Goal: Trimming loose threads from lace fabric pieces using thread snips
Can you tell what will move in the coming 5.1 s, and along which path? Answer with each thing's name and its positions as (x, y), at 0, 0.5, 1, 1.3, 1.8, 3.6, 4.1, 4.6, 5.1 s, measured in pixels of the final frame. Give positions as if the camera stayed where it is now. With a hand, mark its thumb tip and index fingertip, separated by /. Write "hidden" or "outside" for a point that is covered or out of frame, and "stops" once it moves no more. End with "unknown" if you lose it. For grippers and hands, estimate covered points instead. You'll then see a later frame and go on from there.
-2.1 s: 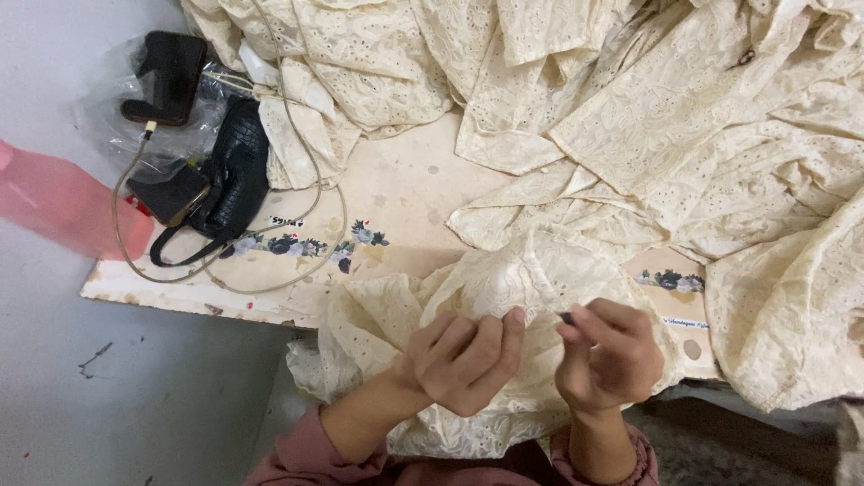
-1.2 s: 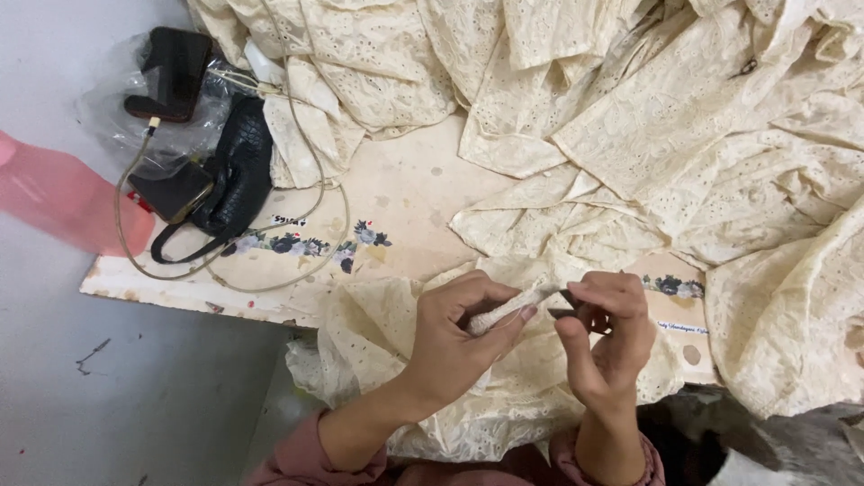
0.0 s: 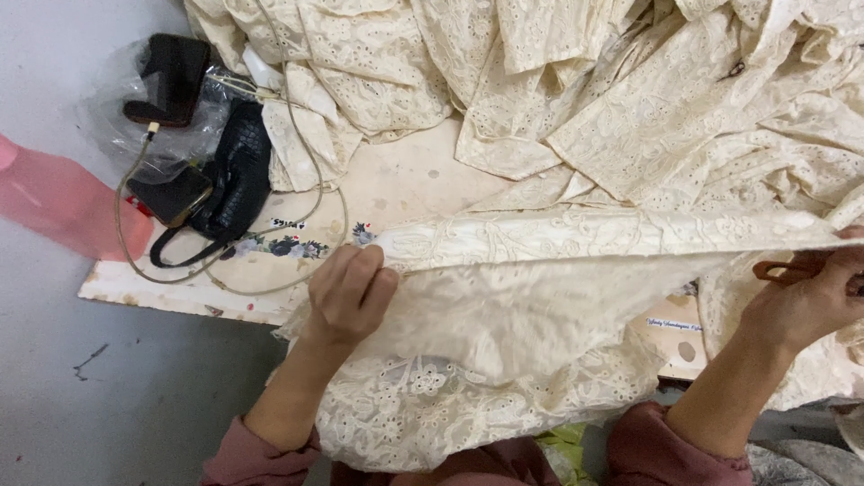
dark metal thread snips: (807, 269) (814, 276) (622, 278) (806, 253) hidden (781, 384) (768, 272) (791, 294) (588, 312)
cream lace garment: (506, 331) (514, 343) (486, 358) (513, 341) (537, 339) (530, 347) (520, 347) (535, 358) (503, 346)
left hand: (367, 253)/(380, 286) (407, 260)/(392, 289) (481, 294)/(485, 292) (393, 288)/(366, 292) (359, 256)/(379, 249) (527, 287)/(520, 274) (449, 293)/(442, 295) (490, 313)/(484, 279) (456, 299)/(453, 329)
right hand: (854, 247)/(819, 262) (841, 243)/(814, 261) (570, 281)/(566, 273) (756, 217)/(758, 229) (816, 246)/(821, 239) (739, 329)/(767, 333) (722, 243)/(729, 251) (758, 253)/(763, 252) (524, 315)/(564, 260)

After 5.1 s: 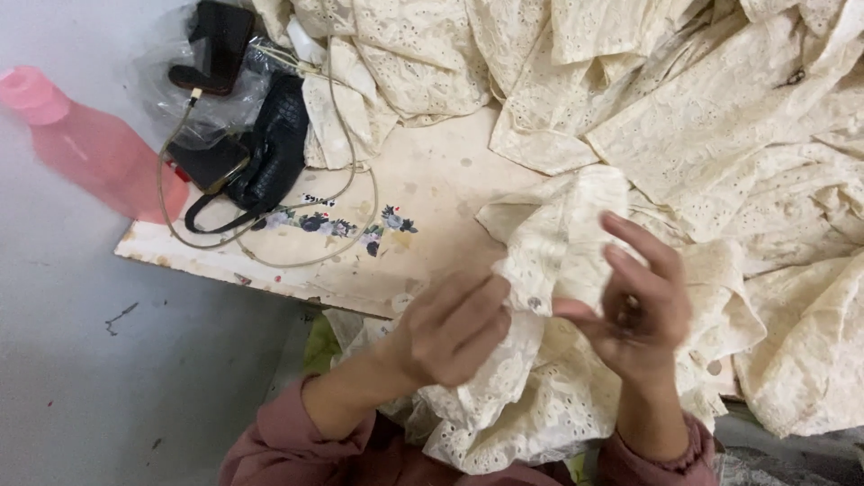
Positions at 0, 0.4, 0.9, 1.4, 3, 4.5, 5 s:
dark metal thread snips: (630, 311) (802, 218) outside hidden hidden (835, 255) (677, 329)
cream lace garment: (540, 337) (559, 327) (581, 293) (580, 280) outside hidden hidden
cream lace garment with metal buckle: (702, 124) (702, 124) (702, 124) (702, 124) (702, 124) outside (768, 179)
left hand: (495, 286)/(489, 316) (496, 282)/(495, 264) (465, 224)/(438, 242) (460, 162)/(466, 139) (651, 467)/(674, 397) (672, 195)/(664, 203) (702, 235)/(708, 207)
right hand: (561, 308)/(611, 256) (767, 201)/(743, 175) outside/(863, 136) (812, 125)/(828, 126) unknown

